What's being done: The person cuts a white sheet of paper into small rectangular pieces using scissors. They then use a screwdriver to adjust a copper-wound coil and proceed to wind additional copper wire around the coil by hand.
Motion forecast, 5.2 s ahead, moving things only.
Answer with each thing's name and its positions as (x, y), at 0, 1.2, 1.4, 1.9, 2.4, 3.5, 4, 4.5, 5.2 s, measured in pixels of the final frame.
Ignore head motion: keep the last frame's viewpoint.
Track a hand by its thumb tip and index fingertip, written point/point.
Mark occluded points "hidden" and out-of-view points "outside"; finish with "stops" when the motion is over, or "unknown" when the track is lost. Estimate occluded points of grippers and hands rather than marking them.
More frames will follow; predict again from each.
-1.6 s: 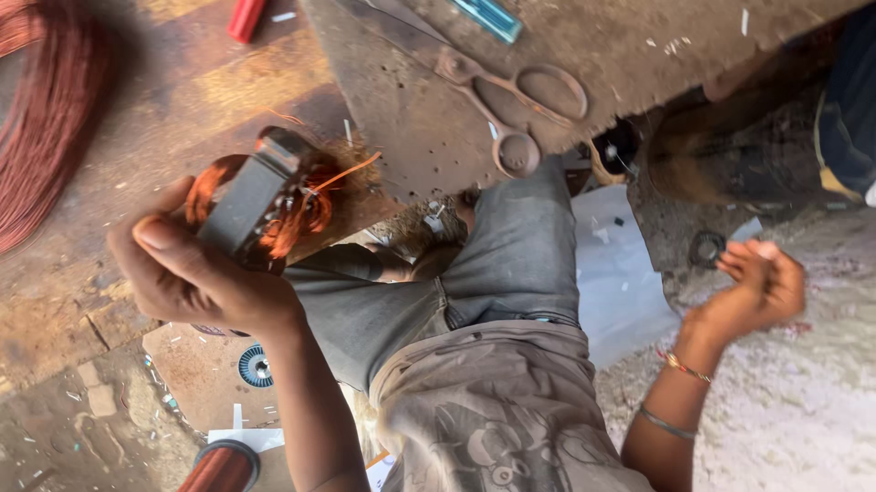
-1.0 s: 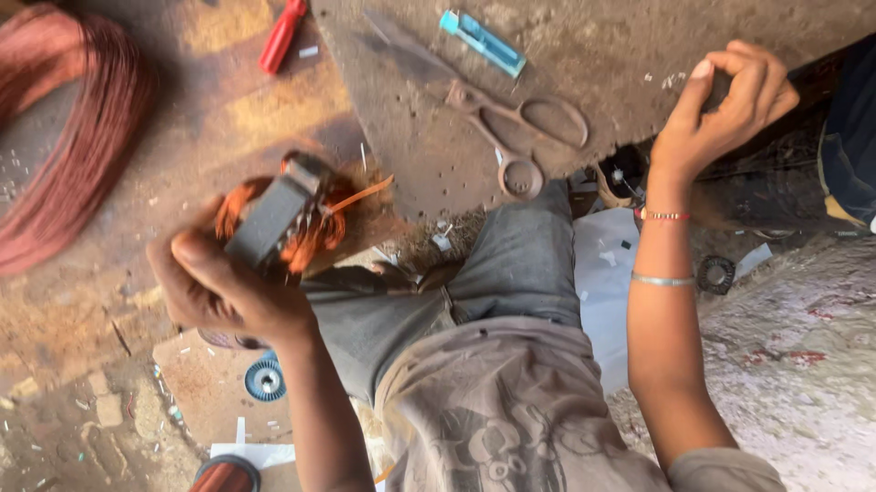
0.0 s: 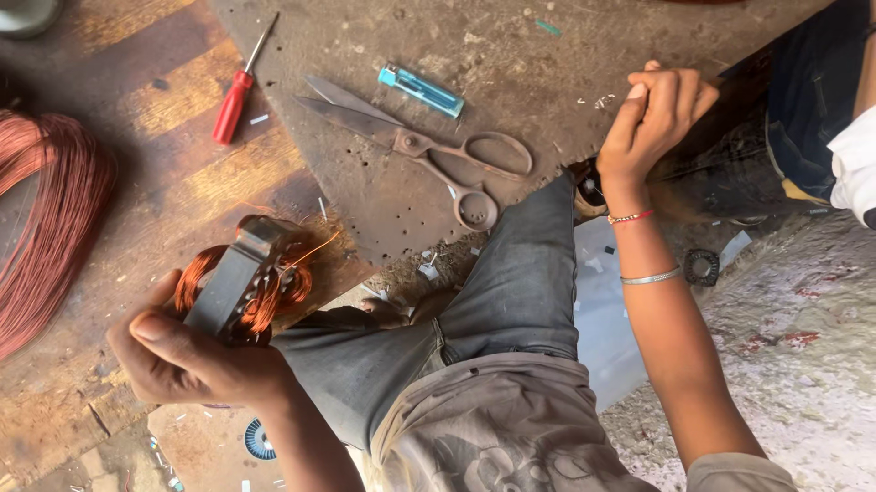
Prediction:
copper-wound motor stator: (235, 284) (234, 300) (228, 316) (215, 314) stops
left hand: (134, 330)/(174, 295) (146, 333)/(181, 295) (143, 353)/(175, 310) (359, 316)/(353, 313) (365, 254)/(360, 247) (370, 257)/(359, 245) (359, 274)/(345, 260) (356, 280)/(337, 271) (360, 260)/(357, 261)
right hand: (632, 89)/(631, 83) (645, 92)/(641, 82) (636, 91)/(635, 87) (640, 103)/(636, 101) (644, 109)/(641, 103) (641, 101)/(638, 100) (638, 86)/(640, 78) (622, 86)/(631, 62) (619, 83)/(630, 80)

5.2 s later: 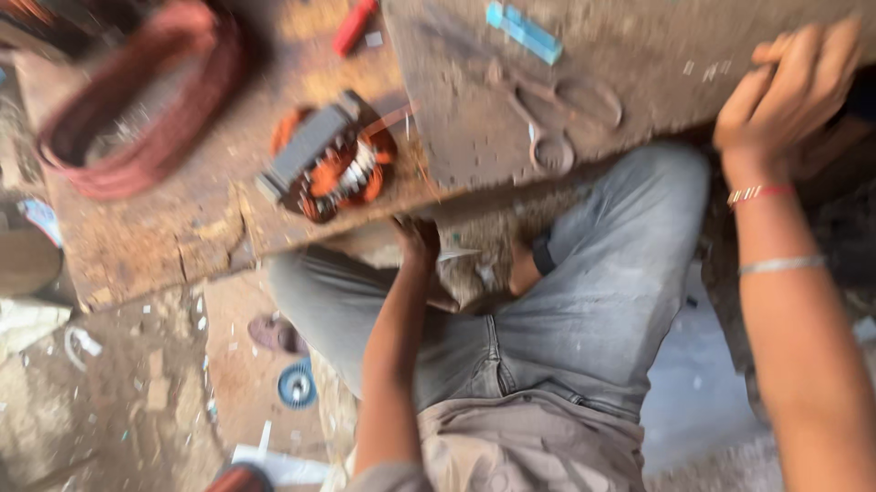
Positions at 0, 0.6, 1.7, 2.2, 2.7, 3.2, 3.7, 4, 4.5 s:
large rusty scissors: (509, 79) (509, 79) (509, 79) (589, 188) (591, 274) (547, 264) (545, 248) stops
white paper sheet: hidden (593, 188) (517, 41) (548, 46) (553, 67) (558, 70) (556, 80) stops
left hand: (431, 230)/(427, 231) (463, 272)/(469, 264) (478, 168)/(475, 165) (479, 166)/(476, 168) (488, 169)/(484, 168) (486, 166)/(486, 172) (484, 168)/(485, 175) (484, 171)/(486, 176) (505, 172)/(505, 186)
right hand: (756, 75)/(769, 76) (653, 194)/(660, 175) (562, 151)/(579, 116) (601, 246)/(613, 190) (623, 348)/(587, 329) (574, 336)/(543, 311) (572, 318)/(540, 297) (576, 317)/(542, 298) (568, 320)/(544, 302)

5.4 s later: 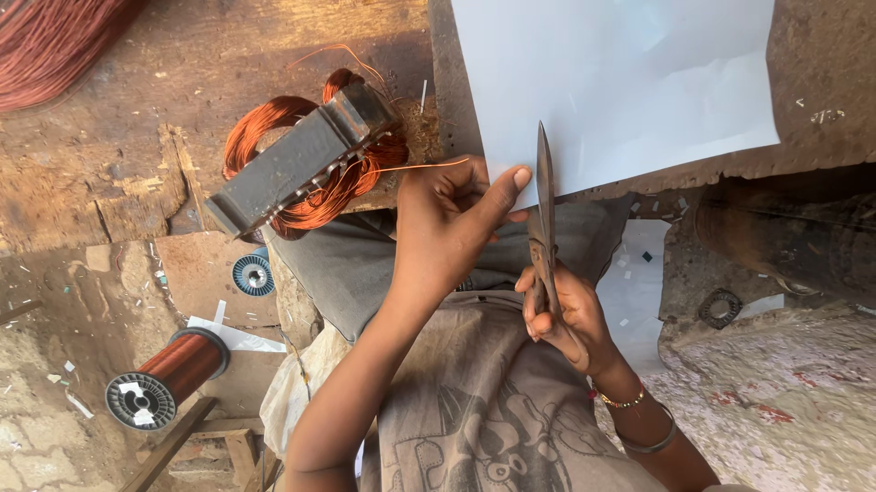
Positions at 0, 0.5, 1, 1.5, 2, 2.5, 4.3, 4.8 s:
large rusty scissors: (543, 249) (544, 277) (547, 268) (551, 270) (554, 255) (559, 261) outside outside
white paper sheet: (616, 75) (599, 112) (609, 130) (607, 155) (622, 174) (629, 206) hidden outside
white paper strip: hidden hidden hidden hidden hidden hidden outside (309, 163)
left hand: (521, 174)/(515, 200) (519, 190)/(515, 208) (527, 220)/(525, 234) (521, 210)/(521, 225) (526, 236)/(527, 242) (521, 223)/(524, 222) unknown
right hand: (541, 323)/(522, 291) (532, 354)/(522, 316) (532, 349)/(519, 315) (527, 357)/(520, 324) (532, 350)/(528, 333) (528, 357)/(534, 336) (313, 13)/(321, 3) outside

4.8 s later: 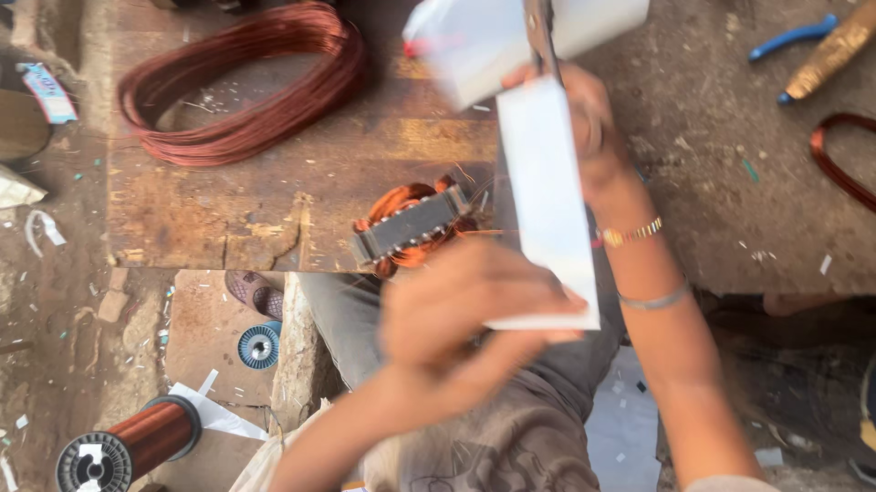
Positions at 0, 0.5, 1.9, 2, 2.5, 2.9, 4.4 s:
large rusty scissors: (545, 55) (772, 237) (719, 285) (759, 252) (752, 328) (703, 286) (718, 296)
white paper strip: (547, 198) (602, 280) (589, 262) (615, 288) (635, 333) (597, 260) (610, 284)
left hand: (546, 322)/(556, 296) (566, 312)/(619, 315) (570, 319)/(558, 322) (570, 322)/(560, 317) (608, 320)/(619, 312) (566, 333)/(594, 314) (602, 281)/(624, 274)
right hand: (544, 81)/(516, 88) (731, 292)/(728, 248) (670, 342)/(730, 310) (712, 303)/(752, 278) (692, 381)/(684, 329) (628, 333)/(638, 295) (655, 344)/(655, 303)

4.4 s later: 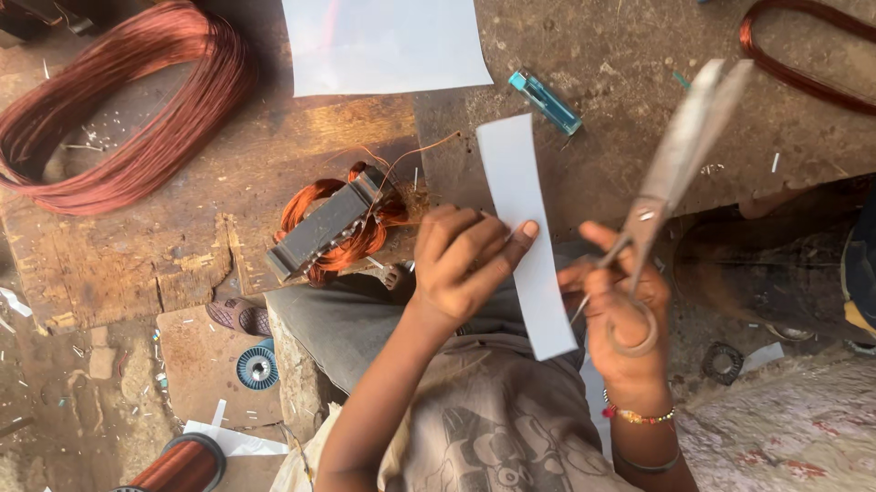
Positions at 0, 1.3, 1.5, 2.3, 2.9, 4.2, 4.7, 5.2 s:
large rusty scissors: (646, 216) (551, 357) (550, 357) (545, 348) (545, 345) (542, 327) (543, 315) (537, 299)
white paper strip: (527, 235) (500, 215) (499, 219) (500, 219) (503, 230) (498, 258) (501, 277) (500, 282)
left hand: (521, 232)/(534, 222) (517, 280)/(523, 286) (519, 281)/(523, 283) (516, 281)/(520, 285) (517, 280)/(520, 284) (508, 286)/(510, 286) (506, 280)/(510, 289) (507, 282)/(507, 280)
right hand: (593, 281)/(589, 237) (558, 438)/(558, 343) (552, 436)/(561, 345) (528, 415)/(558, 339) (528, 412)/(558, 339) (522, 405)/(548, 336) (528, 392)/(551, 323) (528, 380)/(548, 309)

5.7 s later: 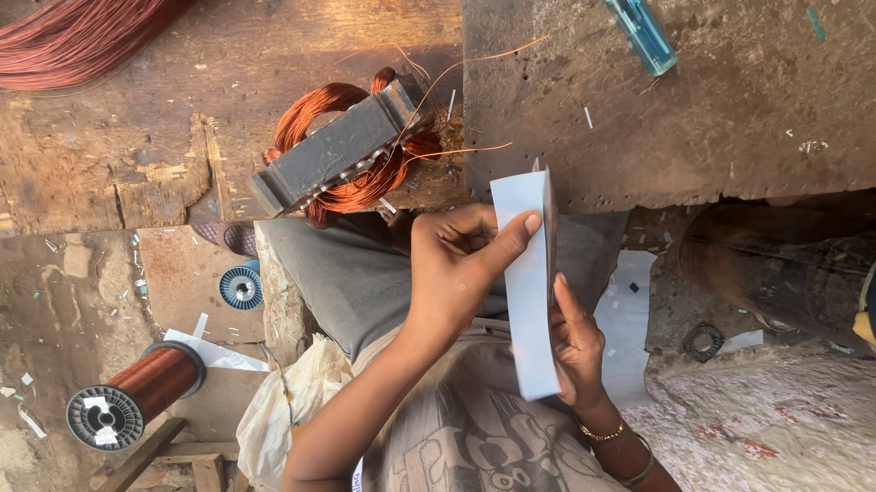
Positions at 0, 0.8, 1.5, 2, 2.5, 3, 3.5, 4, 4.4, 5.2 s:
large rusty scissors: (552, 267) (567, 247) (562, 250) (642, 261) (602, 210) (602, 231) (593, 208) (545, 324) (541, 325) (536, 315)
white paper strip: (527, 284) (373, 309) (221, 255) (544, 299) (517, 180) (528, 200) (512, 161) (519, 170) (514, 172) (511, 167)
left hand: (529, 226)/(531, 232) (377, 286)/(381, 270) (222, 229)/(245, 237) (547, 367)/(543, 407) (519, 280)/(521, 277) (526, 270)/(522, 252) (516, 250)/(514, 251) stops
right hand: (525, 345)/(561, 276) (532, 298)/(586, 233) (525, 299)/(582, 231) (613, 358)/(645, 253) (547, 274)/(632, 195) (547, 288)/(634, 218) (539, 268)/(620, 199) (544, 399)/(562, 310) (534, 397)/(558, 309) (510, 388)/(549, 312)

